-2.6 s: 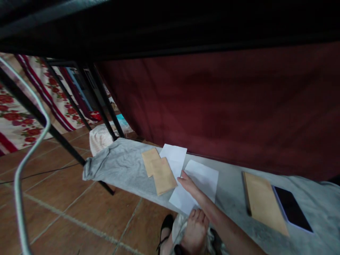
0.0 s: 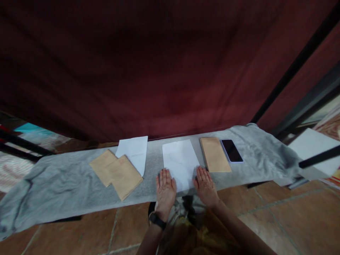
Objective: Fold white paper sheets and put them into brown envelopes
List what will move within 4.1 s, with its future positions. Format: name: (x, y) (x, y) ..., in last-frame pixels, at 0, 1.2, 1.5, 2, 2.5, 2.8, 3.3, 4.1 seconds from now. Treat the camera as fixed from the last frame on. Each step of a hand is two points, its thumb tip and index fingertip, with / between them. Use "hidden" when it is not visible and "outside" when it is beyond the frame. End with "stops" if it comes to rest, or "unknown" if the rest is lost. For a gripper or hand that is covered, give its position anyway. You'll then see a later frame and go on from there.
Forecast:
white paper sheet: (181, 163) (181, 165) (182, 165) (180, 165) (181, 168) (180, 175) (179, 160) (179, 160)
left hand: (171, 181)/(168, 170) (170, 152)/(167, 146) (164, 159)/(164, 151) (161, 188)/(169, 177) (168, 184)/(166, 176) (161, 193)/(162, 184) (166, 170)/(161, 159) (170, 169)/(165, 161)
right hand: (193, 180)/(195, 168) (180, 149)/(180, 143) (185, 147)/(186, 142) (194, 167)/(193, 159) (197, 172)/(196, 166) (201, 179)/(197, 173) (195, 165)/(194, 156) (191, 167)/(194, 158)

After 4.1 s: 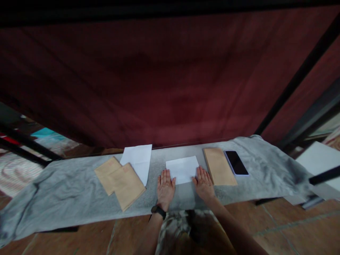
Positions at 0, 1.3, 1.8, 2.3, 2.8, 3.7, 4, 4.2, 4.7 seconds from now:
white paper sheet: (183, 170) (183, 170) (183, 170) (183, 171) (185, 170) (183, 171) (183, 170) (183, 170) (182, 181)
left hand: (173, 179)/(169, 170) (185, 173)/(181, 166) (183, 168)/(179, 161) (175, 173)/(170, 165) (176, 174)/(170, 165) (174, 174)/(169, 167) (172, 176)/(167, 169) (170, 177)/(166, 168) (164, 189)/(161, 176)
right hand: (195, 178)/(198, 169) (190, 167)/(191, 159) (190, 167)/(192, 159) (190, 167)/(192, 159) (179, 173)/(178, 166) (190, 171)/(191, 162) (190, 170)/(191, 162) (189, 170)/(191, 162) (184, 184)/(183, 175)

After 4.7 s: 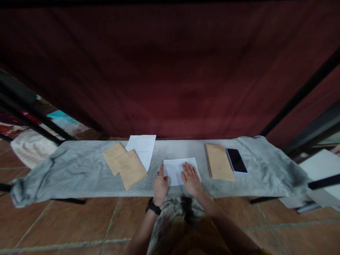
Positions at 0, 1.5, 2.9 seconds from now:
left hand: (164, 177)/(162, 165) (167, 174)/(162, 166) (182, 180)/(180, 170)
right hand: (183, 174)/(183, 166) (192, 173)/(194, 164) (190, 188)/(189, 177)

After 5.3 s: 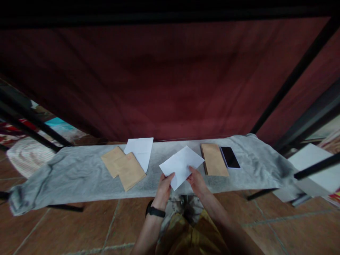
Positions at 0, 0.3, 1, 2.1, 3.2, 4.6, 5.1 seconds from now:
white paper sheet: (181, 166) (180, 171) (176, 170) (176, 171) (177, 170) (176, 170) (173, 158)
left hand: (174, 173)/(171, 169) (169, 174)/(165, 163) (176, 176)/(176, 167) (186, 168)/(182, 160) (169, 173)/(164, 165) (164, 171)/(161, 174) (166, 171)/(169, 171)
right hand: (190, 167)/(187, 166) (189, 184)/(184, 186) (180, 177)/(178, 170) (188, 177)/(188, 167) (174, 172)/(175, 164) (188, 176)/(191, 167) (193, 177)/(193, 165)

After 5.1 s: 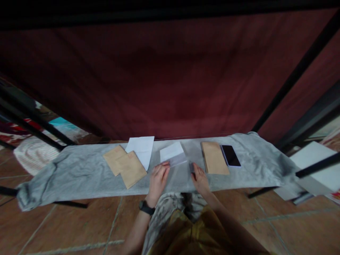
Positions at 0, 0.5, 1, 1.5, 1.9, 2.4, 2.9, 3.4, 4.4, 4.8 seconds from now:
white paper sheet: (174, 157) (179, 169) stops
left hand: (167, 169)/(169, 169) (172, 174)/(171, 168) (169, 171)/(164, 161) (169, 172)/(166, 163) (169, 173)/(168, 166) (181, 171)/(181, 164) (183, 170)/(178, 161) (175, 171)/(168, 164) stops
right hand: (194, 174)/(194, 163) (193, 175)/(189, 173) (191, 171)/(190, 172) (191, 171)/(191, 170) (183, 174)/(181, 167) (186, 177)/(184, 169) (186, 177)/(183, 169) (183, 174)/(184, 166) (183, 169)/(186, 160) (187, 170)/(189, 162)

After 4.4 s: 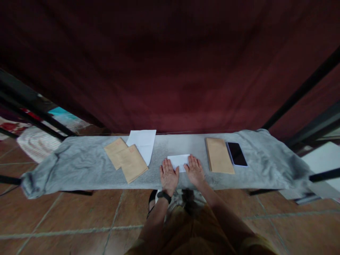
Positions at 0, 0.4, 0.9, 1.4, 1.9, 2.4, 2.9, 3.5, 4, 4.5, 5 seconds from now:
left hand: (177, 168)/(169, 160) (175, 167)/(168, 160) (189, 170)/(185, 161) (187, 165)/(182, 158) (183, 164)/(179, 156) (177, 169)/(172, 160) (171, 173)/(169, 163) (181, 177)/(181, 167) (175, 178)/(174, 169) (171, 174)/(176, 170) (167, 160)/(169, 161)
right hand: (186, 166)/(188, 157) (190, 167)/(192, 158) (192, 175)/(187, 167) (190, 176)/(189, 166) (190, 176)/(189, 166) (190, 176)/(189, 166) (190, 176)/(189, 166) (184, 176)/(183, 168) (190, 176)/(189, 167) (190, 174)/(189, 165) (192, 164)/(191, 166)

